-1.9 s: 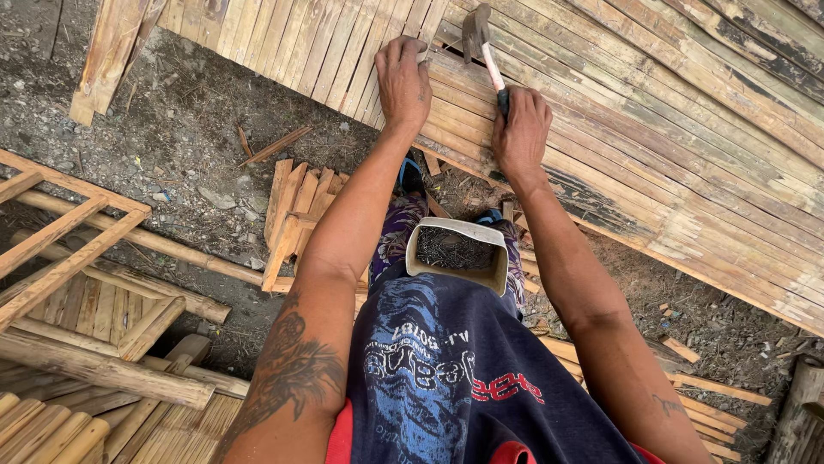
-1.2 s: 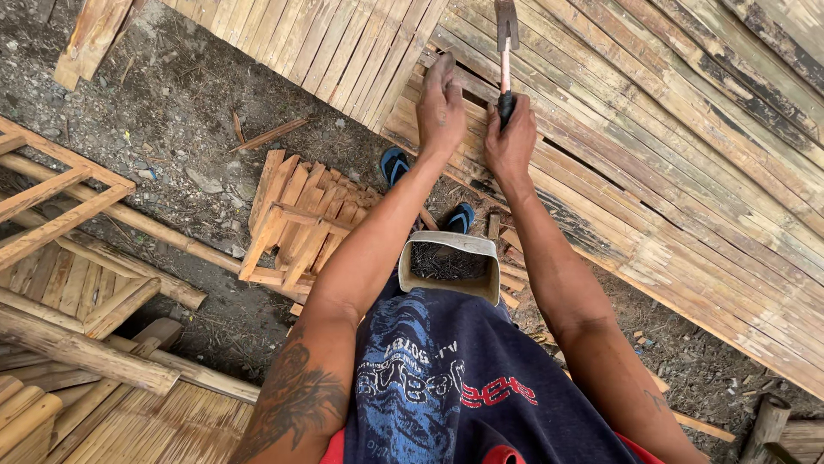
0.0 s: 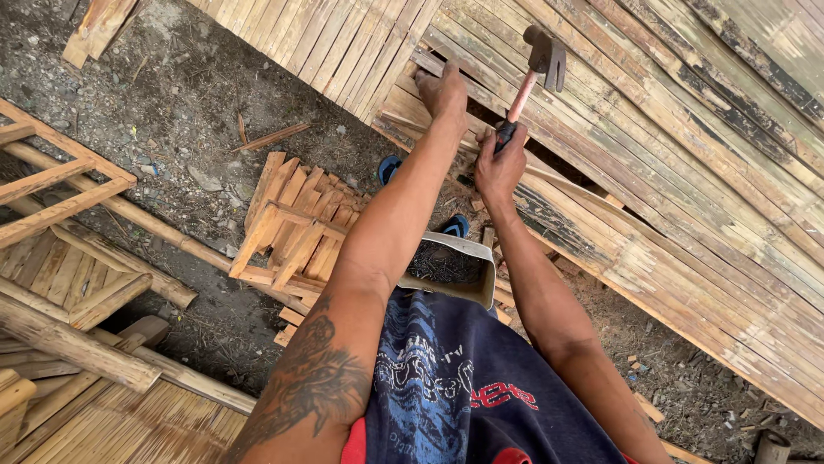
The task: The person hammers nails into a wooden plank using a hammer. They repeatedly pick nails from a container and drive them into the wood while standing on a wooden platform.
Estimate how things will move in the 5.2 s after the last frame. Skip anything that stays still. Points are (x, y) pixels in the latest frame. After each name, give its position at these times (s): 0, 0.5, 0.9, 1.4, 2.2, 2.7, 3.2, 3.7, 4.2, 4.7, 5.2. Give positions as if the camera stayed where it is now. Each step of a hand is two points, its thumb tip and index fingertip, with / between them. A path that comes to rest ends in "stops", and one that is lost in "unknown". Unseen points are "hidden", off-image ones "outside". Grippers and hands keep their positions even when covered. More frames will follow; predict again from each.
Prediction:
claw hammer: (527, 88) (529, 94) (518, 101) (469, 100) (448, 86) (526, 102) (556, 168) (550, 176) (532, 159) (538, 152) (534, 126)
long bamboo slat: (612, 184) (620, 193) (612, 202) (591, 190) (585, 195) (615, 186) stops
left hand: (449, 59)/(418, 71) (467, 53)/(453, 80) (468, 73)/(449, 84) (462, 83)/(437, 96) (458, 95)/(440, 100) (475, 55)/(435, 22) (451, 247)/(443, 245) (444, 230)/(439, 226) (442, 218)/(445, 221) (492, 118)/(497, 110) (505, 89)/(506, 82)
right hand: (490, 129)/(500, 131) (496, 137)/(503, 135) (492, 148)/(498, 144) (481, 120)/(494, 113) (477, 104)/(488, 106) (507, 141)/(519, 141) (532, 203)/(539, 210) (530, 213)/(540, 213) (516, 199)/(526, 205) (520, 185)/(527, 190) (525, 159)/(526, 165)

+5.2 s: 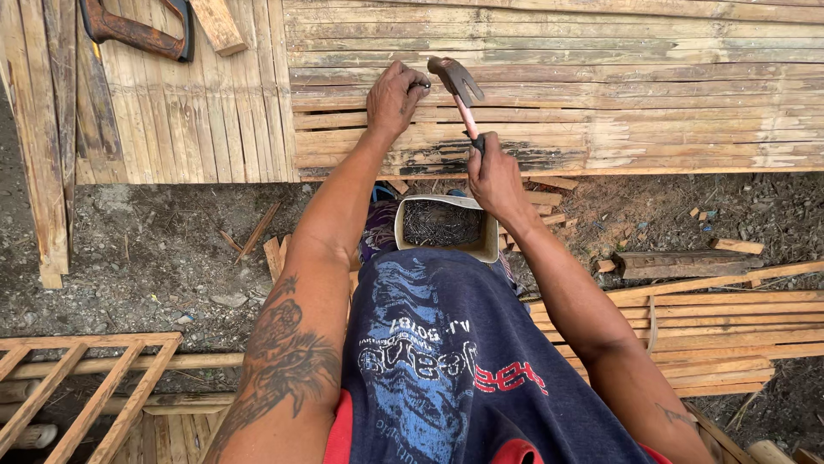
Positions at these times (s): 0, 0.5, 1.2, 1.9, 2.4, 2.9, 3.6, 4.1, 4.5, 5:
claw hammer: (465, 111) (474, 87) (482, 92) (579, 153) (632, 173) (628, 170) (660, 149) (655, 128) (704, 120) (680, 162)
left hand: (427, 91)/(424, 84) (410, 110)/(406, 86) (410, 113)/(408, 88) (492, 229)/(494, 229) (537, 240)/(531, 238) (592, 88)/(595, 82) (605, 103)/(608, 95) (594, 97)/(605, 93) (589, 95)/(614, 76) (538, 235)/(531, 230)
right hand: (475, 144)/(481, 147) (484, 127)/(487, 133) (481, 139)/(488, 139) (580, 189)/(580, 197) (625, 206)/(622, 216) (619, 201)/(616, 206) (650, 168)/(652, 168) (648, 159)/(637, 167) (682, 153)/(664, 153) (668, 167)/(657, 164)

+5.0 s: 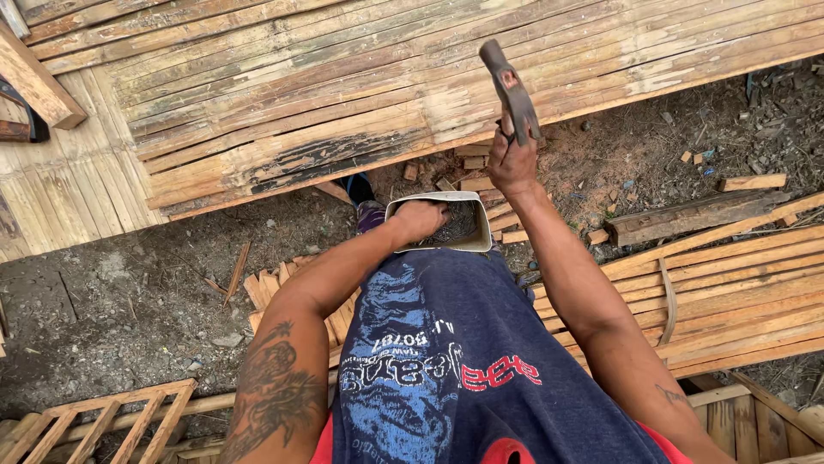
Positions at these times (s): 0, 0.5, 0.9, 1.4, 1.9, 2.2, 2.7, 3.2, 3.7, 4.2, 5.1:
claw hammer: (510, 106) (493, 70) (476, 97) (430, 89) (416, 105) (455, 79) (450, 117) (420, 90) (408, 99) (336, 132) (209, 143)
left hand: (444, 216)/(442, 212) (428, 223)/(433, 223) (387, 151)/(398, 119) (388, 85)/(381, 80) (389, 88)/(380, 82) (359, 94)/(357, 88) (361, 100)/(362, 93) (362, 94)/(362, 90) (412, 218)/(410, 221) (380, 226)/(387, 213) (206, 147)/(199, 145)
right hand: (495, 115)/(495, 115) (493, 115)/(502, 124) (474, 135)/(484, 146) (439, 132)/(450, 136) (423, 125)/(433, 126) (450, 130)/(454, 133) (429, 132)/(437, 134) (434, 127)/(447, 129) (417, 131)/(432, 136) (355, 157)/(375, 155) (234, 158)/(246, 153)

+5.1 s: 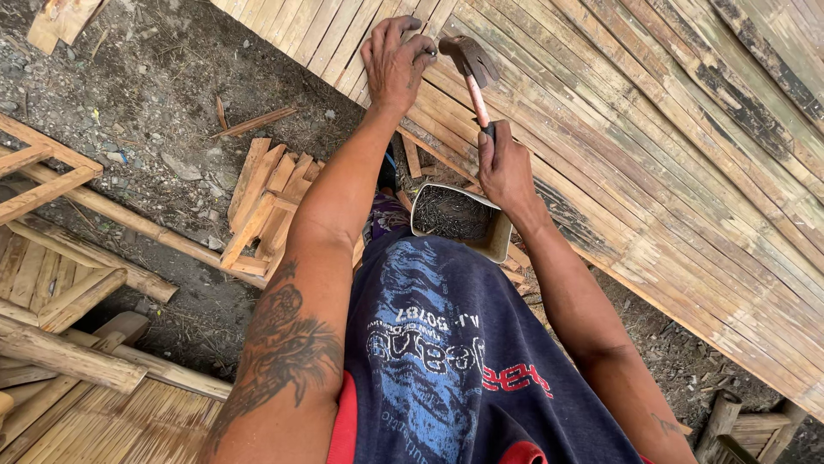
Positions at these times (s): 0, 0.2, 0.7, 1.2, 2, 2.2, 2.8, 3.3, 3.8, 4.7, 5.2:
claw hammer: (475, 94) (461, 92) (468, 100) (486, 71) (459, 89) (505, 105) (590, 149) (598, 130) (569, 157) (655, 163) (632, 231)
left hand: (433, 62)/(430, 53) (434, 64)/(431, 51) (431, 65)/(430, 54) (436, 80)/(417, 31) (417, 214)/(413, 213) (425, 218)/(422, 220) (542, 94)/(544, 88) (531, 104)/(531, 96) (534, 123)/(535, 115) (518, 96)/(539, 87) (515, 95)/(543, 76)
right hand: (483, 136)/(491, 140) (476, 132)/(486, 131) (476, 128)/(482, 124) (486, 116)/(490, 115) (474, 119)/(484, 126) (508, 136)/(507, 147) (595, 179)/(583, 191) (587, 176)/(580, 182) (565, 191)/(572, 188) (605, 201)/(596, 194) (600, 203)/(600, 193)

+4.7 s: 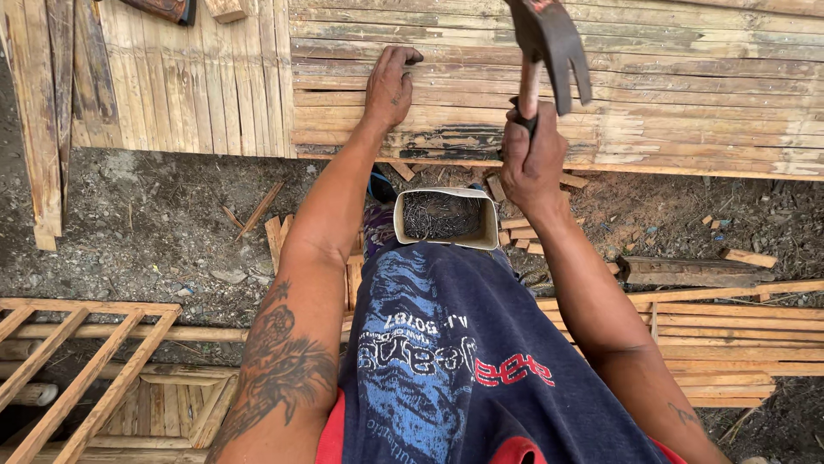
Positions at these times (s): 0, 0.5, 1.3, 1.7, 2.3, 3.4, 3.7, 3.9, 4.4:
claw hammer: (534, 71) (555, 146) (558, 155) (636, 187) (671, 193) (693, 178) (755, 170) (688, 121) (689, 125)
left hand: (407, 81)/(418, 62) (404, 82)/(415, 51) (461, 225)/(453, 227) (538, 257)/(541, 247) (622, 112)/(623, 107) (609, 103)/(616, 53) stops
right hand: (507, 136)/(506, 130) (504, 141)/(507, 129) (560, 191)/(558, 203) (630, 220)/(626, 225) (662, 219)/(656, 227) (681, 184)/(675, 180) (731, 186)/(711, 174) (683, 156)/(664, 166) (668, 163)/(660, 167)

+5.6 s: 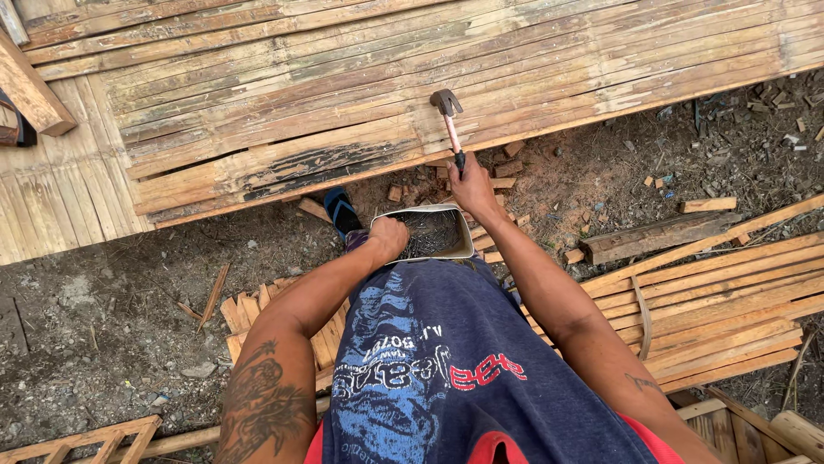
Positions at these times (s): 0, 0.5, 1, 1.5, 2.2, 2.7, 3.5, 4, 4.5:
claw hammer: (452, 130) (451, 132) (442, 131) (417, 131) (396, 115) (417, 117) (416, 126) (400, 123) (381, 132)
left hand: (400, 237)/(396, 240) (402, 228)/(410, 225) (398, 200)/(403, 194) (382, 118)/(377, 113) (364, 126)/(360, 100) (347, 123)/(353, 91) (374, 148)/(382, 137) (398, 231)/(395, 234) (400, 234)/(400, 233)
right hand: (450, 162)/(460, 170) (448, 165)/(459, 172) (442, 163)/(455, 172) (429, 163)/(438, 166) (416, 149)/(427, 153) (419, 151)/(424, 148) (426, 145)/(437, 154) (413, 151)/(428, 157) (394, 157)/(410, 162)

